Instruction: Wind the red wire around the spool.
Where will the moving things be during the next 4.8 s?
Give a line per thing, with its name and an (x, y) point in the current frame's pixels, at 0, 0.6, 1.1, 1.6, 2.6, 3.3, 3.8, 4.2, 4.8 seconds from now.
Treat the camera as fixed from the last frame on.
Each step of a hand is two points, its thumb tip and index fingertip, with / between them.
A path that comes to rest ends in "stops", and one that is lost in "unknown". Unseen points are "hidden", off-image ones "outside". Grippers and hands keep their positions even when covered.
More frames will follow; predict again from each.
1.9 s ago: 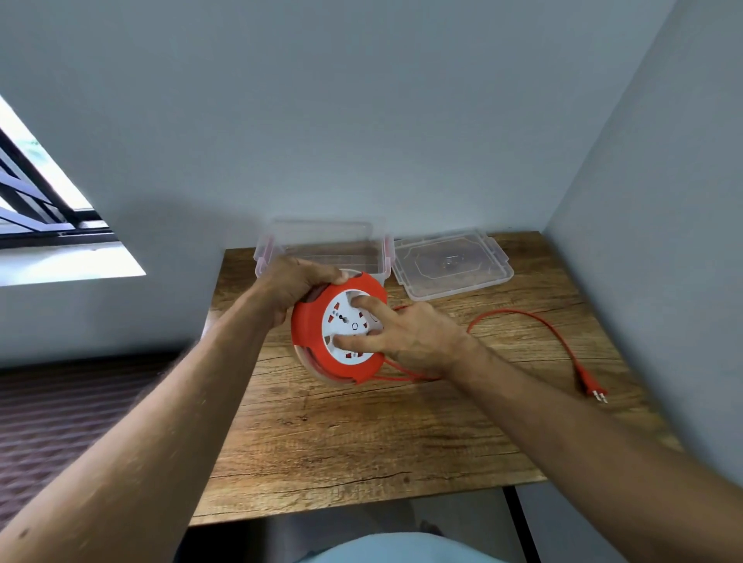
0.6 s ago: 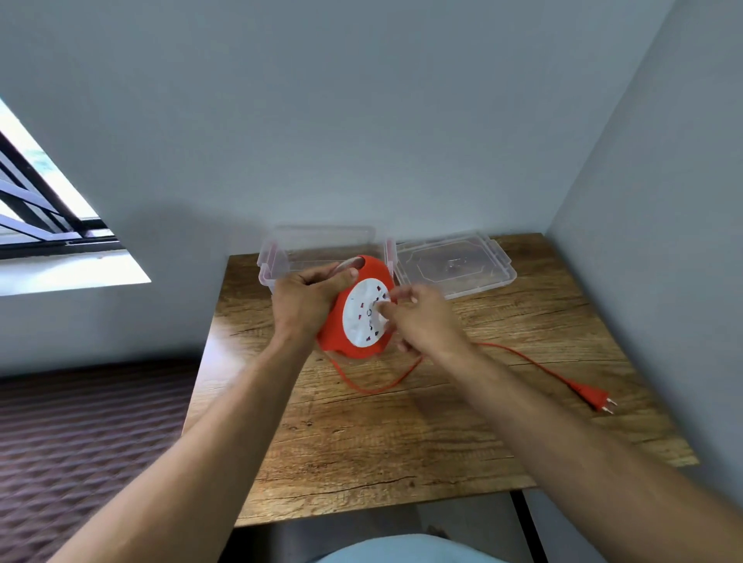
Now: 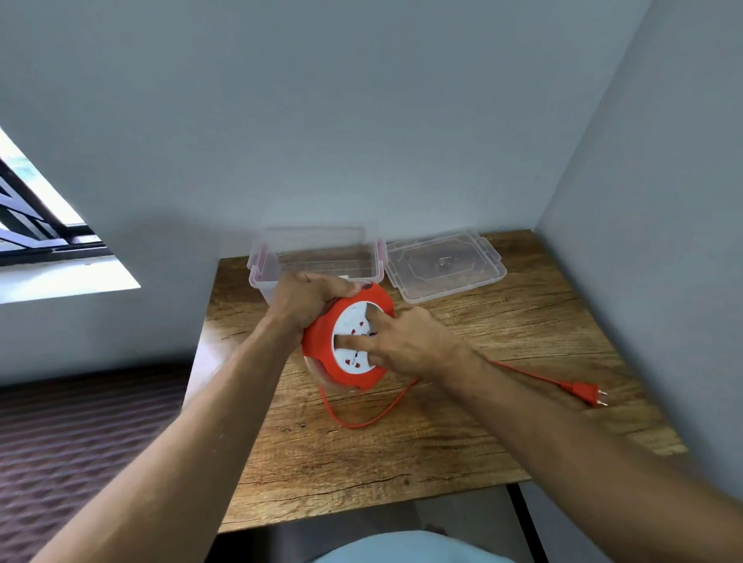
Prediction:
red and white extension cord spool: (352, 338) (359, 311) (345, 284) (334, 327) (359, 286) (345, 307) (343, 303) (343, 316) (338, 333)
left hand: (364, 289)/(358, 290) (358, 279)/(348, 268) (321, 258)/(314, 254) (345, 274)/(337, 273) (340, 259)/(330, 251) (344, 261)/(334, 270) (343, 253)/(333, 267) (352, 268)/(341, 273) (362, 274)/(341, 282)
right hand: (369, 355)/(337, 335) (347, 317)/(371, 287) (376, 281)/(377, 271) (371, 329)/(323, 336) (349, 282)/(376, 263) (385, 328)/(347, 310) (364, 322)/(337, 292) (383, 316)/(330, 327) (377, 331)/(332, 338)

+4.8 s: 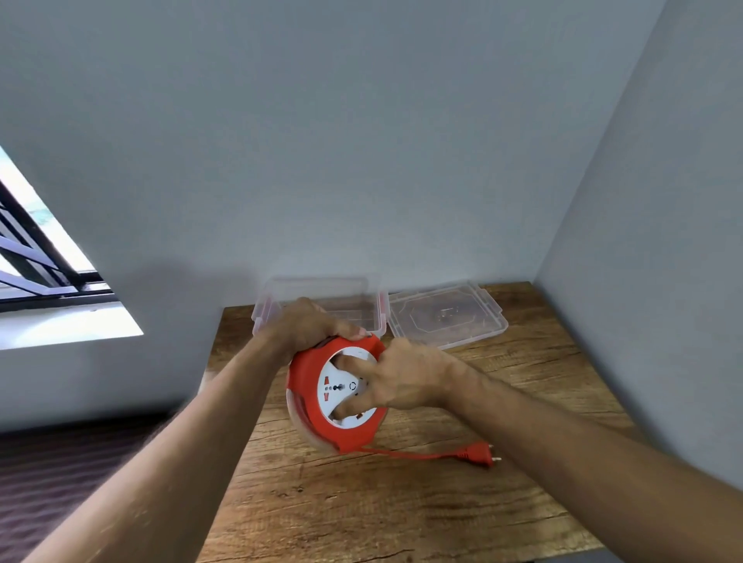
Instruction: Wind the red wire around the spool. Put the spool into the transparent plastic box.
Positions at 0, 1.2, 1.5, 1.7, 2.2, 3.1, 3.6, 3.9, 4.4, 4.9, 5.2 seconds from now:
red and white extension cord spool: (340, 391) (352, 340) (352, 351) (356, 373) (358, 452) (355, 442) (359, 442) (359, 442) (359, 442) (359, 442) (360, 451)
transparent plastic box: (320, 308) (320, 308) (320, 308) (320, 308) (320, 308) (320, 308) (320, 308) (322, 318) (338, 344) (346, 358) (346, 358)
left hand: (365, 331)/(344, 338) (341, 301)/(339, 300) (340, 314)/(334, 314) (356, 342)/(345, 351) (344, 424)/(333, 429) (343, 419)/(325, 418) (317, 339)/(307, 351) (278, 333)/(274, 329) (302, 359)/(299, 387) (307, 375)/(304, 372) (345, 413)/(316, 435)
right hand: (379, 389)/(334, 397) (341, 356)/(355, 311) (342, 368)/(355, 322) (355, 389)/(364, 340) (353, 456)/(347, 414) (358, 445)/(339, 409) (352, 333)/(348, 316) (369, 338)/(367, 340) (402, 368)/(390, 361) (383, 396)/(381, 374) (357, 430)/(376, 396)

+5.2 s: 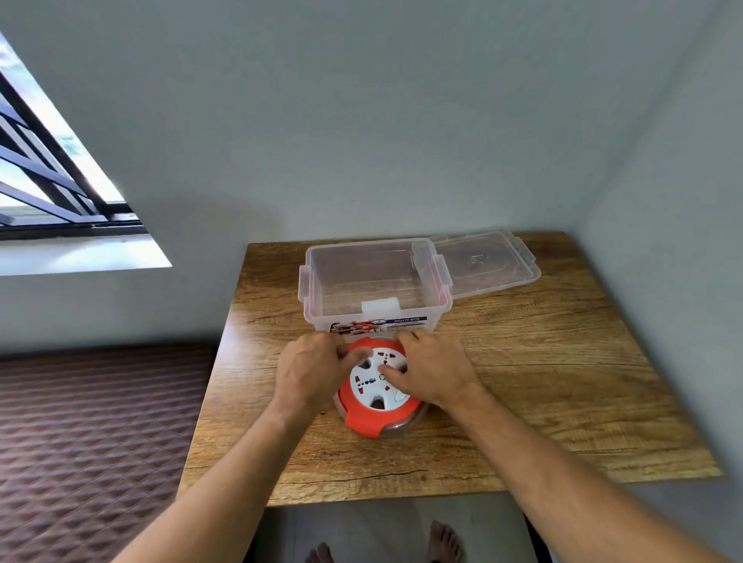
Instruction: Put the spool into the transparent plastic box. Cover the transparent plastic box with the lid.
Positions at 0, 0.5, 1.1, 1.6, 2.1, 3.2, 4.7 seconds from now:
red and white extension cord spool: (380, 384) (386, 392) (374, 287) (368, 277) (361, 298) (365, 310) (369, 305)
transparent plastic lid: (477, 263) (477, 263) (477, 263) (477, 263) (477, 263) (477, 263) (413, 161)
left hand: (369, 347)/(340, 365) (376, 384)/(361, 376) (355, 265)/(350, 272) (356, 247)/(341, 242) (340, 271)/(326, 251) (353, 283)/(331, 276) (298, 250)/(315, 260)
right hand: (380, 363)/(399, 334) (384, 375)/(395, 351) (373, 256)/(395, 266) (370, 247)/(387, 242) (366, 259)/(373, 259) (395, 246)/(392, 248) (468, 180)/(477, 183)

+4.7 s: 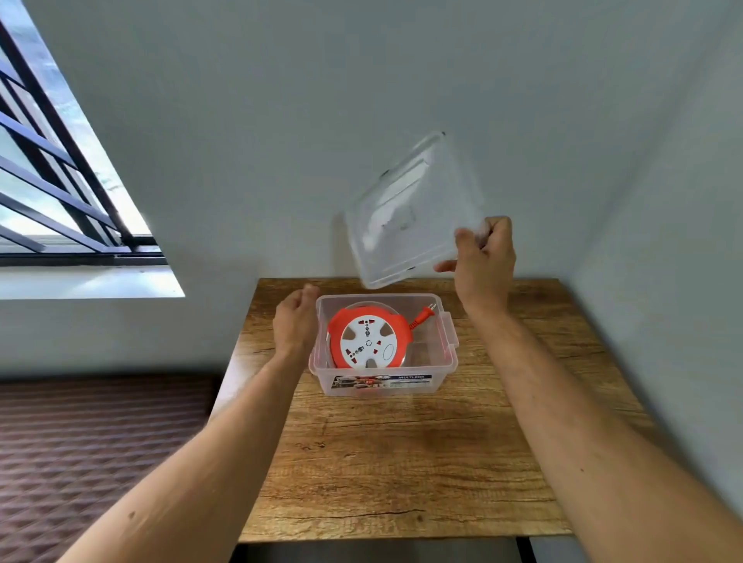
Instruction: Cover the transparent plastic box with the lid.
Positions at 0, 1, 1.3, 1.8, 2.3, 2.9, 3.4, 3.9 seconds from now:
transparent plastic lid: (416, 212) (383, 329) (387, 338) (385, 336) (385, 337) (385, 333) stops
left hand: (309, 286)/(324, 295) (320, 328)/(315, 324) (316, 345)/(319, 335) (317, 348)/(322, 351) (321, 331)/(325, 336) (319, 329)/(320, 328) (320, 329)/(311, 324) (323, 332)/(312, 324)
right hand: (463, 230)/(471, 233) (446, 333)/(455, 333) (451, 345)/(455, 335) (443, 342)/(436, 344) (447, 338)/(452, 338) (440, 333)/(454, 327) (445, 330)/(453, 327) (439, 315)/(444, 319)

